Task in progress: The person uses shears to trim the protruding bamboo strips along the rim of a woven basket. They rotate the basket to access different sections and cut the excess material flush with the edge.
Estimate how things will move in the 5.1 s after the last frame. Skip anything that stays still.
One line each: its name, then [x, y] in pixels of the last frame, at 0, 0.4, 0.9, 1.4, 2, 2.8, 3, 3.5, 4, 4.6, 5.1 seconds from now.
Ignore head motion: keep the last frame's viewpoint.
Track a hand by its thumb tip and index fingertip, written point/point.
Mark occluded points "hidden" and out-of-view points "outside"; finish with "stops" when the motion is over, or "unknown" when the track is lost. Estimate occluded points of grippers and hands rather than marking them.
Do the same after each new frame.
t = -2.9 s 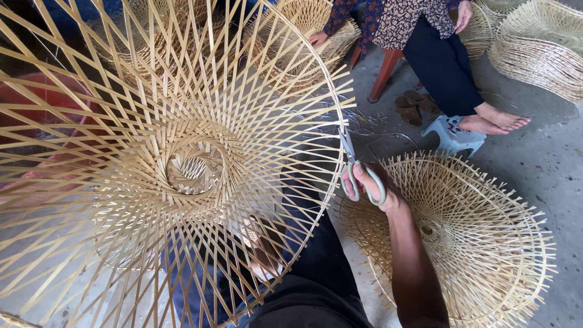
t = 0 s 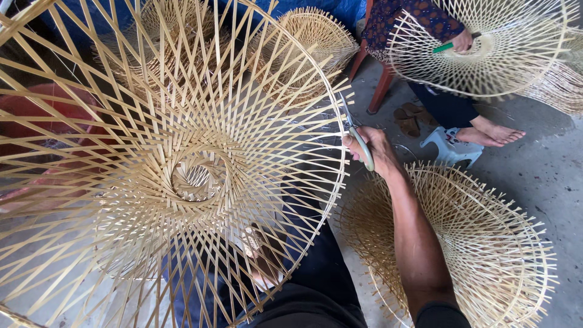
round woven bamboo basket: hidden hidden [195, 174] [194, 174] [199, 156] [216, 125] [225, 134] [224, 150] [230, 150] [225, 155] [224, 155]
shears with pale green handles: [355, 135] [356, 136] [357, 139] [349, 144] [345, 141] [347, 194] [345, 202] [348, 218] [340, 229] [339, 215] [340, 214]
right hand: [343, 137]/[347, 142] [344, 140]/[349, 144] [339, 150]/[346, 145] [328, 149]/[335, 143] [327, 145]/[335, 143] [330, 191]/[333, 189] [328, 198]/[328, 199] [339, 219]/[336, 217] [332, 226]/[329, 231] [333, 210]/[327, 217] [332, 208]/[328, 217]

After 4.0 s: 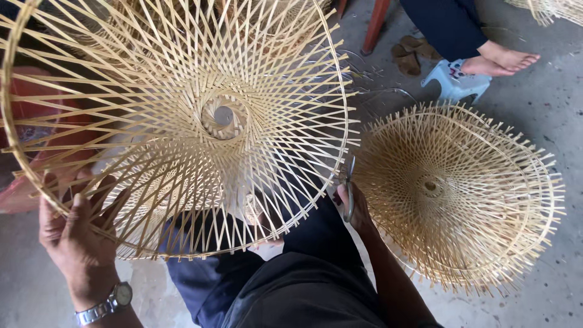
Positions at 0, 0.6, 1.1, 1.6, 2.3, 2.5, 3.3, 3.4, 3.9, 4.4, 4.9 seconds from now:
round woven bamboo basket: [223, 116] [219, 122] [218, 121] [217, 124] [212, 125] [211, 126] [210, 128] [210, 127] [210, 127] stops
shears with pale green handles: [350, 187] [348, 173] [349, 172] [347, 171] [352, 171] [351, 165] [349, 158] [349, 158] [349, 158] [351, 148] [349, 145]
left hand: [81, 199]/[56, 177] [74, 225]/[40, 203] [72, 238]/[40, 220] [74, 242]/[39, 228] [71, 244]/[40, 231] [69, 245]/[37, 232] [67, 246]/[34, 233] [68, 247]/[34, 234] [66, 248]/[32, 236] [66, 249]/[34, 237] [63, 252]/[33, 239]
right hand: [341, 185]/[339, 190] [341, 169]/[335, 177] [340, 167]/[336, 177] [339, 166]/[335, 177] [344, 166]/[338, 177] [343, 160]/[339, 170] [339, 154]/[337, 166] [339, 154]/[338, 165] [340, 156]/[338, 166] [343, 145]/[341, 155] [340, 144]/[340, 154]

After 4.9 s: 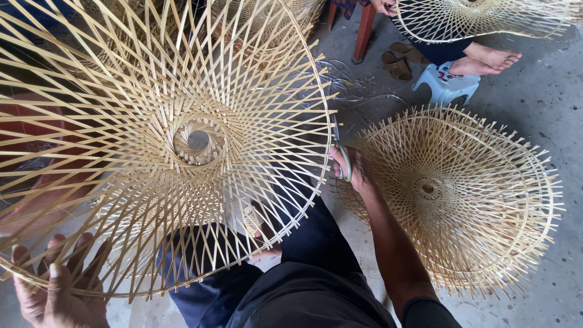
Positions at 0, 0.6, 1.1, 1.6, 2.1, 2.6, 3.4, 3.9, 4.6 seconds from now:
round woven bamboo basket: [198, 141] [203, 139] [212, 148] [210, 148] [207, 147] [210, 147] [207, 146] [185, 146] [239, 136]
shears with pale green handles: [341, 149] [347, 160] [348, 188] [344, 174] [345, 172] [349, 169] [345, 160] [343, 173] [364, 186]
left hand: [58, 270]/[28, 259] [44, 246]/[36, 228] [55, 223]/[38, 202] [51, 226]/[40, 207] [48, 228]/[45, 215] [51, 226]/[36, 209] [50, 229]/[40, 218] [38, 223]/[44, 208] [54, 163]/[65, 147]
right hand: [332, 149]/[333, 159] [338, 165]/[338, 175] [340, 183]/[338, 197] [336, 171]/[333, 180] [334, 174]/[335, 185] [340, 168]/[338, 175] [337, 159]/[338, 171] [334, 175]/[338, 186] [356, 181]/[336, 180]

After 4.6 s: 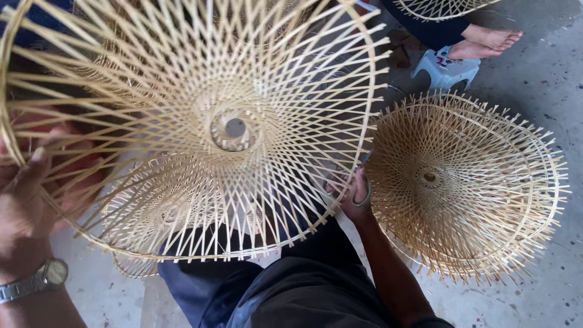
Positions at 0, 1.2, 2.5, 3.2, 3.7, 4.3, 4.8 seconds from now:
round woven bamboo basket: [234, 128] [204, 142] stops
shears with pale green handles: [363, 178] [342, 174] [340, 167] [343, 162] [341, 155] [342, 154] [348, 154]
left hand: [44, 158]/[55, 142] [25, 188]/[38, 178] [29, 194]/[39, 180] [29, 193]/[38, 178] [32, 193]/[39, 176] [34, 192]/[40, 174] [41, 193]/[46, 174]
right hand: [354, 173]/[334, 173] [334, 171]/[335, 181] [331, 170]/[331, 176] [335, 161]/[336, 170] [332, 153]/[331, 162] [333, 155]/[333, 164] [340, 157]/[341, 164]

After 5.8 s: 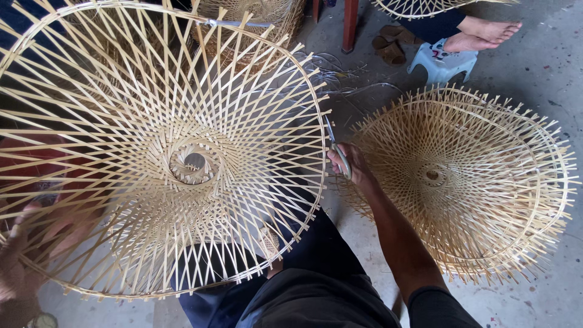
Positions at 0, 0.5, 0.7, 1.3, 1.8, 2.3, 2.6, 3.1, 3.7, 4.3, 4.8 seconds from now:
round woven bamboo basket: [193, 163] [192, 164] [191, 164] [198, 163] [201, 159] [218, 157] [204, 168] [201, 185] [201, 187] [198, 189] [194, 188]
shears with pale green handles: [337, 149] [337, 148] [336, 148] [347, 153] [346, 149] [369, 191] [358, 195] [341, 194] [339, 184] stops
left hand: [28, 230]/[28, 207] [27, 229]/[26, 205] [26, 230]/[24, 205] [24, 229]/[18, 203] [66, 243]/[34, 210] [44, 188]/[24, 153] [34, 207]/[13, 187] [37, 239]/[20, 220] [39, 247]/[26, 229] [34, 255]/[19, 230] [34, 263]/[15, 238]
right hand: [329, 150]/[331, 158] [329, 149]/[330, 158] [327, 150]/[330, 157] [335, 159]/[334, 157] [329, 153]/[333, 150] [351, 191]/[350, 193] [351, 200]/[344, 207] [334, 197]/[334, 202] [329, 183]/[330, 192] [329, 187]/[336, 191] [328, 187]/[336, 191]

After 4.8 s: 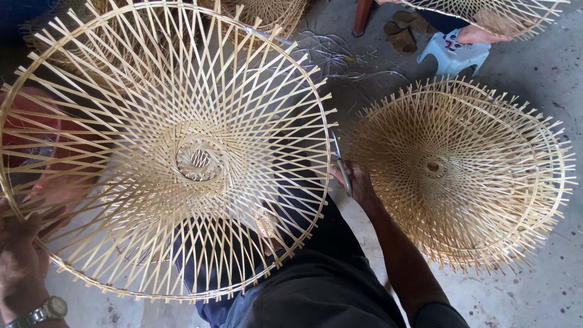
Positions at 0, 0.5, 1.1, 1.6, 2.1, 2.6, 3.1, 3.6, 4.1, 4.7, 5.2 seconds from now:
round woven bamboo basket: [199, 160] [198, 167] [197, 174] [195, 176] [197, 179] stops
shears with pale green handles: [341, 163] [340, 167] [341, 175] [332, 176] [331, 171] [329, 168] [326, 168] [326, 168] [328, 168] [328, 156] [327, 154]
left hand: [39, 222]/[21, 196] [43, 233]/[30, 216] [50, 251]/[32, 237] [52, 253]/[38, 238] [58, 252]/[46, 238] stops
right hand: [332, 169]/[340, 174] [331, 172]/[337, 175] [331, 177]/[333, 179] [325, 172]/[324, 167] [322, 174]/[326, 171] [327, 162]/[323, 160] [330, 155]/[324, 161] [330, 155]/[325, 161] [329, 164]/[325, 170] [329, 143]/[327, 148] [329, 142]/[329, 148]

